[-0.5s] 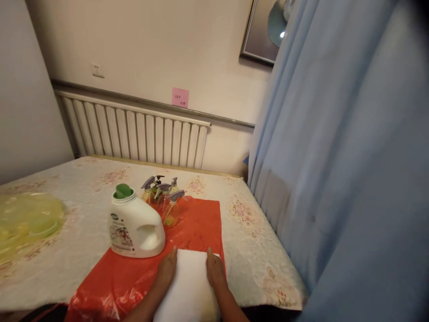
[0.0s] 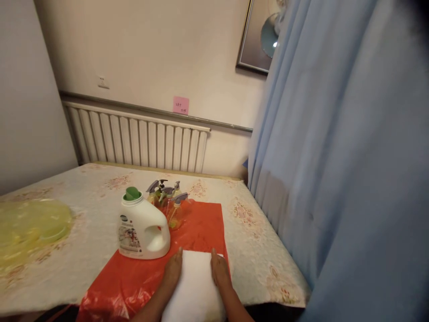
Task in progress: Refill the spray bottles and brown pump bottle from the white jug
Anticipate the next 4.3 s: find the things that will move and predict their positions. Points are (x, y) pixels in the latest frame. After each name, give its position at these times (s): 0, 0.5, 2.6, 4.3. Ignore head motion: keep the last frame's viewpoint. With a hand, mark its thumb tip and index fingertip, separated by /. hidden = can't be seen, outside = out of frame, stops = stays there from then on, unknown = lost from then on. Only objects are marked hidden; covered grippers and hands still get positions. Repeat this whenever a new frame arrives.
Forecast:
yellow translucent spray bottle: (176, 218) (176, 218) (183, 235) (166, 280)
grey trigger spray head with tube: (181, 199) (181, 199) (205, 209) (199, 238)
right hand: (212, 248)/(207, 264) (209, 255)/(211, 269) (190, 217)/(192, 217) (188, 248)/(187, 244)

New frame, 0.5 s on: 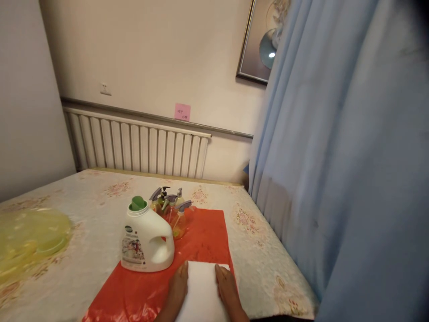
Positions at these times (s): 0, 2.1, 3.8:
yellow translucent spray bottle: (179, 226) (190, 245) (176, 295)
grey trigger spray head with tube: (184, 207) (211, 217) (208, 249)
right hand: (217, 265)/(219, 281) (198, 227)/(199, 226) (199, 261)/(197, 255)

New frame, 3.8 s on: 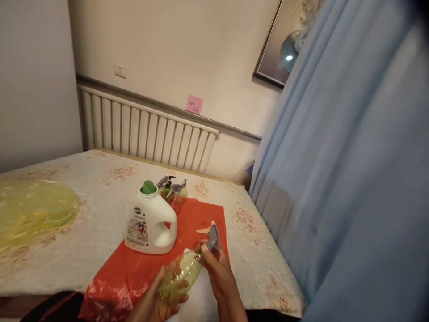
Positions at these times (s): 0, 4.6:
yellow translucent spray bottle: (180, 276) (184, 258)
grey trigger spray head with tube: (213, 238) (231, 209)
right hand: (206, 247)/(203, 242) (229, 213)/(232, 212)

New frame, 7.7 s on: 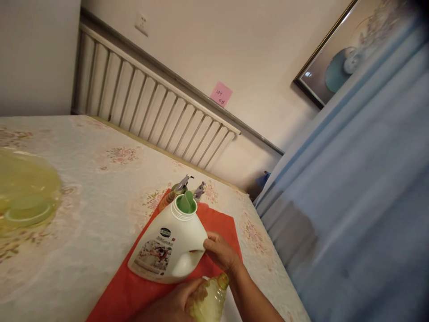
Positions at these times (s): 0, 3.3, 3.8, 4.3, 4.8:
yellow translucent spray bottle: (210, 301) (184, 253) stops
white jug with green spout: (170, 243) (257, 287) (253, 287) (253, 285) (253, 283)
left hand: outside/(214, 280) (180, 269)/(182, 243) (182, 268)/(184, 245) unknown
right hand: (205, 242)/(195, 245) (267, 261)/(263, 265) (257, 262)/(248, 258) (250, 258)/(243, 255) (249, 255)/(242, 253)

